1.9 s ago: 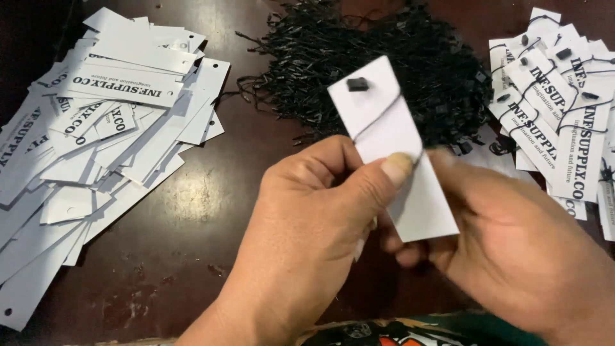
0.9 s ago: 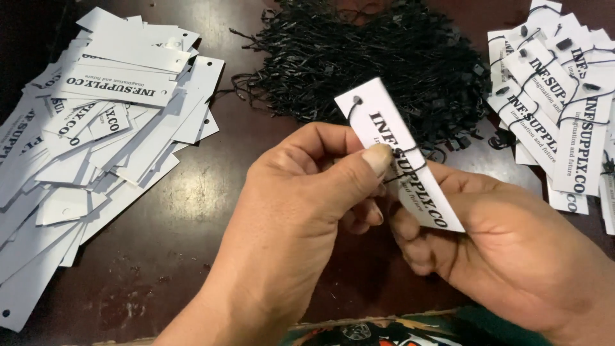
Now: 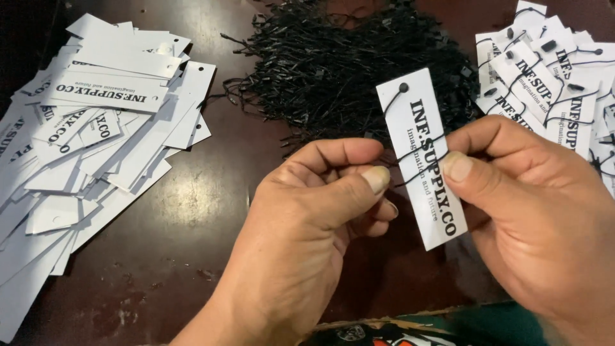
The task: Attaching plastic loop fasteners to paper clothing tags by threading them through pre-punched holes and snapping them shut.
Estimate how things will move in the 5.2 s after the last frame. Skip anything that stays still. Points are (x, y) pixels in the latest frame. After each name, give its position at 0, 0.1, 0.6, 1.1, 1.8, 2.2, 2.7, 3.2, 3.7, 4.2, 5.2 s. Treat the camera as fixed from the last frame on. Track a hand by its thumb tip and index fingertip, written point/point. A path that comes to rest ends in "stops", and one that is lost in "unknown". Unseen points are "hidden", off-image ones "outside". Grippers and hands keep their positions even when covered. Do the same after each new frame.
white printed tag wrapped with black cord: (421, 159) (412, 164) (565, 88) (583, 94) (557, 108) stops
black loop fastener cord: hidden hidden hidden hidden hidden hidden hidden (363, 160) (382, 155) (393, 148) (417, 140)
left hand: (380, 173)/(374, 152) (392, 175)/(386, 163) (350, 156)/(350, 147) (264, 195)/(271, 186) (200, 204)/(204, 186) (225, 204)/(217, 180) (226, 209)/(226, 196) (230, 214)/(233, 201) (281, 206)/(277, 194) (400, 173)/(414, 142) (387, 151)/(391, 159)
right hand: (449, 162)/(436, 155) (442, 167)/(429, 156) (552, 125)/(544, 124) outside (511, 130)/(511, 112) (438, 175)/(427, 159) (393, 166)/(382, 159) (379, 154)/(388, 163) (406, 145)/(412, 164) (405, 147)/(403, 144) (451, 131)/(447, 119)

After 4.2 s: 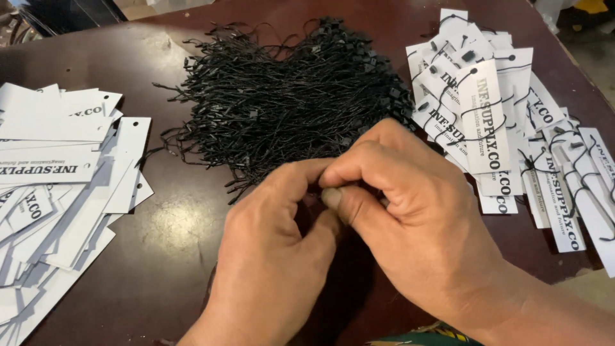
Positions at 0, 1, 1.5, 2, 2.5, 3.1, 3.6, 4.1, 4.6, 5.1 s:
white printed paper tag: (40, 164) (40, 164) (40, 164) (40, 164) (40, 164) (40, 164) (40, 164) (40, 164) (43, 160) (215, 197)
black loop fastener cord: (322, 187) (349, 171) (414, 179) (356, 237) (323, 185) (308, 190) (290, 211) (295, 218) (282, 247) (205, 223)
left hand: (335, 209)/(345, 175) (323, 186)/(329, 192) (283, 177)/(285, 185) (269, 230)/(282, 219) (301, 187)/(297, 163) (295, 208)/(296, 201) (281, 224)/(284, 217) (166, 178)/(132, 158) (58, 164)/(47, 182) (149, 181)/(153, 177)
right hand: (331, 187)/(325, 188) (380, 158)/(373, 147) (549, 181)/(544, 167) (416, 232)/(398, 232) (325, 219)/(281, 131) (320, 188)/(306, 157) (292, 214)/(274, 225) (302, 220)/(307, 232) (289, 246)/(293, 254) (204, 223)/(221, 235)

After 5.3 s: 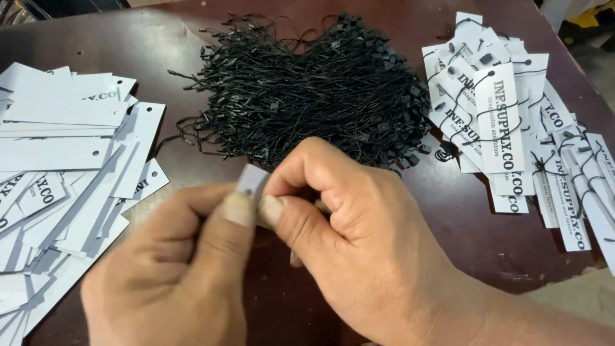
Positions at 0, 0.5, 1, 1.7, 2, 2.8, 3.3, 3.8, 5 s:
white printed paper tag: (250, 194) (276, 193) (306, 193) (306, 205) (326, 217) (333, 238) (334, 280) (319, 255) (416, 183)
black loop fastener cord: (258, 197) (275, 194) (309, 188) (309, 194) (316, 184) (319, 206) (317, 212) (313, 212) (364, 149)
left hand: (247, 189)/(252, 187) (256, 214)/(280, 185) (300, 208)/(315, 202) (310, 152)/(324, 133) (316, 156)/(333, 139) (311, 204)/(316, 206) (310, 220)/(303, 228) (284, 205)/(285, 223) (175, 213)/(178, 231)
right hand: (265, 201)/(274, 215) (284, 197)/(288, 204) (306, 199)/(316, 216) (315, 208)/(317, 218) (314, 197)/(316, 209) (321, 200)/(335, 212) (318, 214)/(323, 227) (326, 228)/(309, 189) (405, 137)/(404, 122)

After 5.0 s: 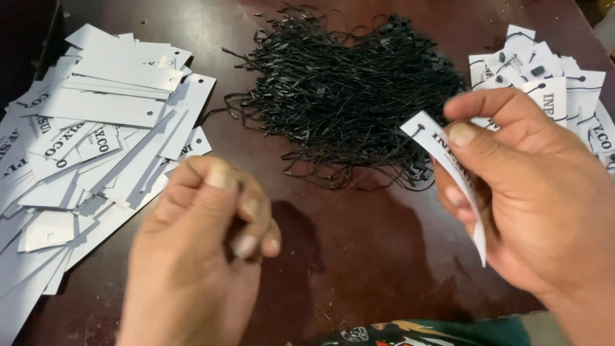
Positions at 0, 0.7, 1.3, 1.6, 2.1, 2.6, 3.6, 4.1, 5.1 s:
white printed paper tag: (457, 178) (413, 206) (456, 189) (452, 201) (436, 212) (399, 177) (401, 186) (468, 126) (565, 127)
black loop fastener cord: (415, 133) (396, 190) (370, 199) (396, 193) (402, 180) (396, 163) (400, 163) (463, 129) (565, 110)
left hand: (227, 170)/(230, 185) (272, 187)/(268, 183) (309, 184)/(309, 169) (327, 181)/(328, 175) (351, 179)/(350, 186) (386, 157)/(383, 179) (377, 189)/(371, 187) (483, 178)/(499, 154) (331, 218)/(320, 191)
right hand: (453, 131)/(453, 117) (416, 194)/(396, 148) (444, 166)/(417, 150) (441, 168)/(418, 153) (427, 169)/(410, 154) (417, 159)/(406, 143) (424, 175)/(415, 147) (453, 195)/(469, 205) (582, 126)/(595, 99)

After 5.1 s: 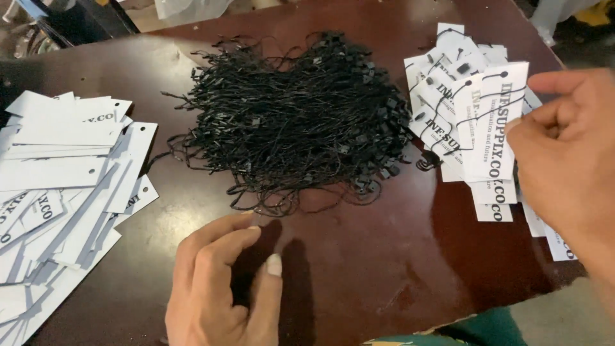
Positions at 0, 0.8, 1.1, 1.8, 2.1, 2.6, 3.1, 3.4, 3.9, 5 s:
white printed paper tag: (500, 122) (486, 133) stops
black loop fastener cord: (498, 106) (488, 117) stops
black loop fastener cord: hidden hidden hidden hidden hidden hidden (361, 194) (373, 194) (363, 194) (382, 184)
left hand: (272, 257)/(258, 232) (129, 255)/(111, 239) (131, 252)/(108, 232) (229, 251)/(227, 231) (236, 248)/(233, 232) (233, 249)/(232, 238) (236, 250)/(232, 240) (236, 251)/(234, 238) (236, 253)/(235, 245) (361, 196)/(354, 195)
right hand: (516, 118)/(525, 90) (405, 167)/(397, 153) (370, 194)/(357, 180) (401, 179)/(395, 163) (389, 188)/(376, 185) (380, 200)/(371, 195) (375, 194)/(379, 200) (393, 186)/(396, 186) (379, 193)/(379, 199) (405, 188)/(397, 179)

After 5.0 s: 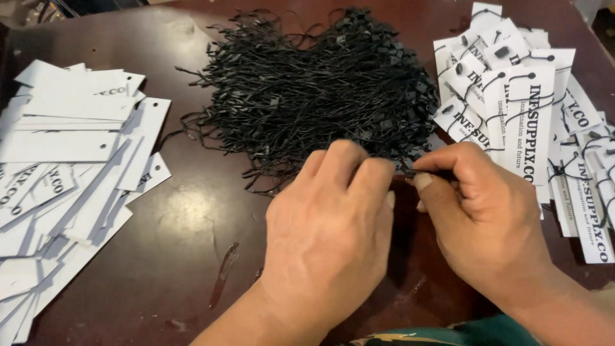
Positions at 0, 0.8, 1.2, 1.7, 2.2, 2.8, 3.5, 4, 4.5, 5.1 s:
black loop fastener cord: (407, 174) (464, 124) (385, 153) (330, 199) (297, 217) (290, 230) (293, 217) (258, 202) (289, 206) (303, 203)
white printed paper tag: (58, 147) (58, 147) (58, 147) (58, 147) (58, 147) (58, 147) (58, 147) (180, 218) (254, 219) (280, 210)
left hand: (387, 186)/(380, 184) (369, 139)/(371, 138) (275, 144)/(286, 148) (329, 219)/(315, 191) (296, 209)/(293, 206) (124, 165)/(76, 166) (100, 181)/(86, 185) (162, 208)/(161, 209) (252, 230)/(267, 214) (249, 247)/(281, 207)
right hand: (429, 180)/(421, 170) (562, 108)/(567, 103) (478, 157)/(468, 145) (322, 185)/(293, 200) (296, 216)/(293, 227) (296, 235)/(300, 245) (303, 221)/(303, 236) (274, 204)/(269, 209) (297, 213)/(296, 218) (310, 207)/(314, 227)

